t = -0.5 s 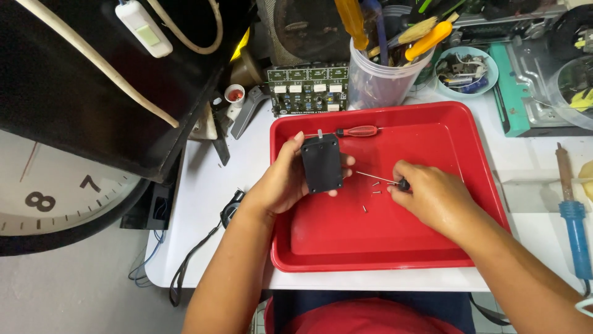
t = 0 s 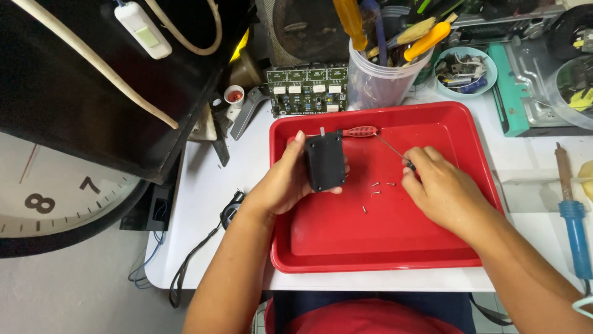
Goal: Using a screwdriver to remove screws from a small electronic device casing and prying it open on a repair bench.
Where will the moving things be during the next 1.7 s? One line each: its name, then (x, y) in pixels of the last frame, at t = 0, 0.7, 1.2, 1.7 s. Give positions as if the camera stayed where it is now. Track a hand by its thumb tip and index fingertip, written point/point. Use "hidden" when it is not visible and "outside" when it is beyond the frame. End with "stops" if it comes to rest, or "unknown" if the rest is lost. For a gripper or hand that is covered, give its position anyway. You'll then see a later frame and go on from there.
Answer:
small black device casing: (325, 161) (343, 162) (352, 172) (354, 176)
left hand: (301, 131)/(337, 141) (349, 190)/(343, 149) (359, 201)/(358, 149) (360, 205)/(360, 155)
right hand: (406, 174)/(406, 166) (400, 172)/(401, 156) (358, 203)/(363, 152) (362, 203)/(367, 159)

